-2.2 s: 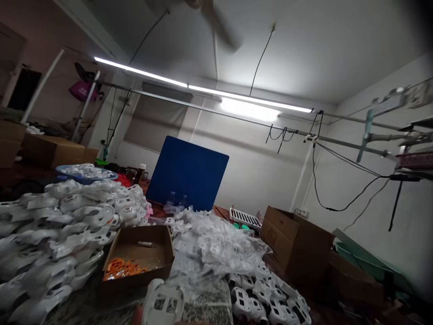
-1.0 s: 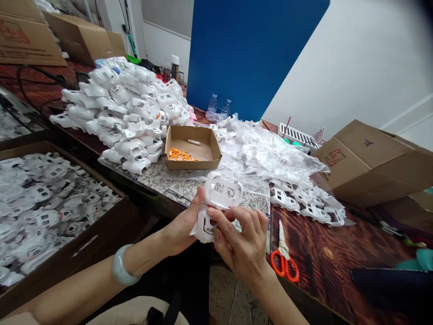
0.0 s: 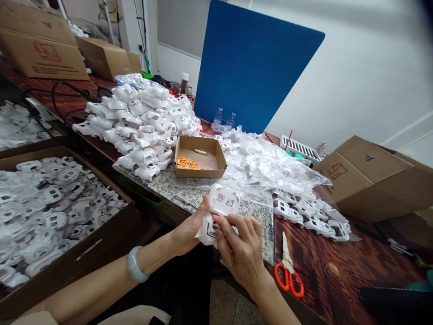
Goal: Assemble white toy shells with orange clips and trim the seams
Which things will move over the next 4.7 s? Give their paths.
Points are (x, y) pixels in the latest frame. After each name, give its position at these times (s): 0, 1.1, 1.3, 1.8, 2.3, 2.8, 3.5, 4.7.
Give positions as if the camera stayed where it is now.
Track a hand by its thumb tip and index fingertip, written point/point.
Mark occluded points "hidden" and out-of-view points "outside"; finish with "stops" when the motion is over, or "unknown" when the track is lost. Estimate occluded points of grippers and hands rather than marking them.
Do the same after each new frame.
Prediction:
white plastic toy shell: (218, 213) (217, 213) (217, 209) (219, 210) (221, 216) (220, 212) (218, 215) (227, 216)
orange plastic clip: hidden (214, 216) (214, 212) (216, 214) (216, 218) (215, 217) (213, 217) (224, 218)
left hand: (208, 194)/(232, 212) (205, 194)/(233, 209) (203, 192)/(231, 207) (204, 192)/(231, 212) (209, 196)/(234, 217) (207, 193)/(231, 214) (205, 195)/(232, 215) (215, 196)/(241, 224)
right hand: (222, 230)/(216, 217) (227, 231)/(220, 219) (227, 230)/(220, 217) (227, 234)/(219, 219) (220, 236)/(215, 220) (215, 231)/(211, 213) (220, 237)/(215, 218) (234, 238)/(228, 220)

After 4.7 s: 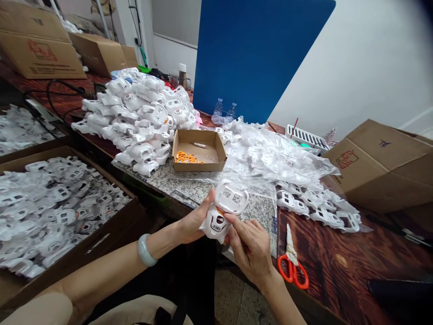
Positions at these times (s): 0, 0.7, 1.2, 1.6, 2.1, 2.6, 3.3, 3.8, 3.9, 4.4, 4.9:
white plastic toy shell: (225, 209) (244, 212) (237, 205) (227, 194) (211, 164) (228, 117) (236, 112) (213, 126) (206, 125) (152, 101) (153, 95)
orange plastic clip: (221, 211) (241, 213) (237, 206) (224, 199) (209, 169) (227, 124) hidden hidden hidden (147, 99) (148, 92)
left hand: (212, 190)/(240, 217) (234, 191)/(256, 213) (226, 186)/(252, 213) (217, 180)/(240, 196) (200, 153)/(223, 166) (216, 98)/(241, 121) (225, 88)/(248, 127) (210, 110)/(225, 139) (202, 107)/(218, 138) (146, 93)/(163, 116) (149, 89)/(171, 106)
right hand: (232, 231)/(225, 214) (243, 232)/(243, 215) (249, 227)/(245, 208) (233, 213)/(228, 195) (218, 178)/(213, 161) (243, 138)/(235, 114) (236, 133)/(235, 108) (221, 141)/(214, 126) (209, 141)/(206, 124) (136, 107)/(143, 94) (154, 98)/(150, 87)

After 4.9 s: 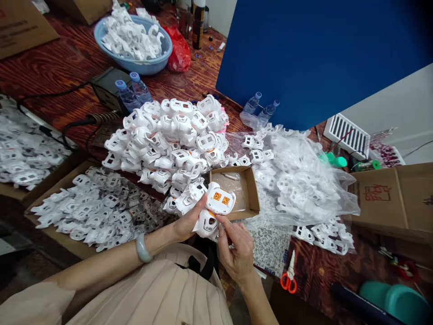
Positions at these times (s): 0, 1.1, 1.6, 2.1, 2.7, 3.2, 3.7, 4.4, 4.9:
white plastic toy shell: (214, 209) (231, 215) (268, 232) (266, 230) (270, 225) (284, 234) (286, 238) (293, 238) (306, 248)
orange plastic clip: (212, 213) (230, 219) (267, 238) (268, 235) (268, 231) (283, 241) (287, 247) (292, 244) (304, 254)
left hand: (206, 193)/(226, 203) (228, 204)/(239, 212) (265, 224)/(271, 226) (261, 222)/(268, 224) (264, 215)/(274, 220) (275, 220)/(288, 227) (287, 230)/(291, 235) (287, 223)/(298, 235) (303, 233)/(307, 245)
right hand: (222, 230)/(217, 216) (291, 248)/(284, 243) (290, 258)/(285, 251) (267, 250)/(266, 238) (267, 245)/(269, 233) (290, 243)/(315, 215) (284, 248)/(300, 216) (310, 251)/(305, 238) (307, 271)/(309, 260)

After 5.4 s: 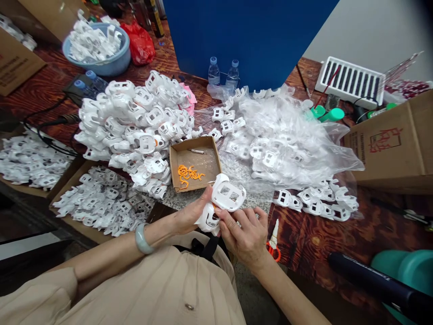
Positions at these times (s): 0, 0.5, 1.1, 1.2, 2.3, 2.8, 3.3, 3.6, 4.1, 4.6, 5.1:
white plastic toy shell: (222, 203) (220, 202) (218, 199) (220, 198) (212, 198) (199, 196) (197, 195) (194, 192) (185, 191) (180, 191) (183, 197)
orange plastic clip: (216, 207) (216, 204) (215, 203) (217, 202) (210, 201) (198, 198) (196, 197) (192, 194) (182, 195) (178, 197) (181, 202)
left hand: (213, 186)/(233, 207) (210, 179)/(232, 204) (208, 181)/(231, 204) (207, 179)/(234, 200) (203, 182)/(222, 198) (192, 179)/(213, 196) (189, 179)/(208, 194) (186, 176)/(206, 190) (172, 177)/(198, 188) (161, 179)/(196, 189) (173, 185)/(196, 196)
right hand: (222, 219)/(217, 210) (225, 222)/(220, 209) (226, 220)/(220, 208) (229, 221)/(224, 208) (219, 209)/(217, 202) (205, 204)/(203, 201) (202, 204)/(200, 200) (198, 200)/(198, 198) (191, 207)/(188, 196) (190, 209)/(183, 198) (187, 206)/(188, 206)

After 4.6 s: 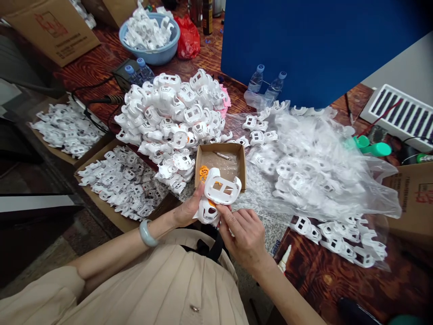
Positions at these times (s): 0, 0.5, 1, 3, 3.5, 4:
white plastic toy shell: (216, 198) (213, 202) (171, 197) hidden (226, 293) (224, 286)
orange plastic clip: (212, 203) (211, 206) (214, 178) hidden hidden hidden
orange plastic clip: hidden hidden hidden (236, 258) (243, 295) (245, 298)
left hand: (202, 181)/(230, 198) (206, 188)/(223, 203) (161, 184)/(179, 190) unknown
right hand: (223, 218)/(218, 205) (216, 213)/(216, 213) (218, 176)/(218, 178) (236, 262)/(235, 251) (243, 294)/(241, 288) (245, 303)/(245, 294)

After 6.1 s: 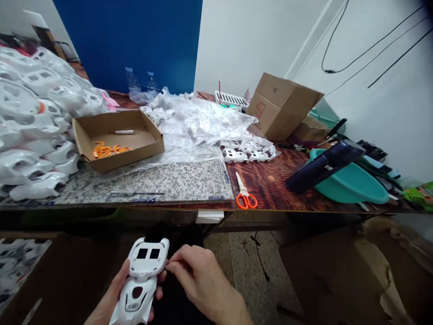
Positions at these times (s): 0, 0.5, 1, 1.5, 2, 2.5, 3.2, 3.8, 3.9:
white plastic toy shell: (143, 278) (148, 274) (153, 270) (156, 272) (154, 274) (155, 276) (157, 277) stops
orange plastic clip: (167, 264) (188, 260) (179, 264) (157, 281) (151, 284) (149, 289) (150, 287) stops
right hand: (170, 265)/(168, 273) (194, 258)/(188, 263) (189, 265)/(184, 269) (170, 287)/(160, 283) (165, 290)/(157, 282) (163, 302)/(151, 291) (158, 309)/(153, 290) (161, 301)/(157, 287) (161, 300)/(156, 285)

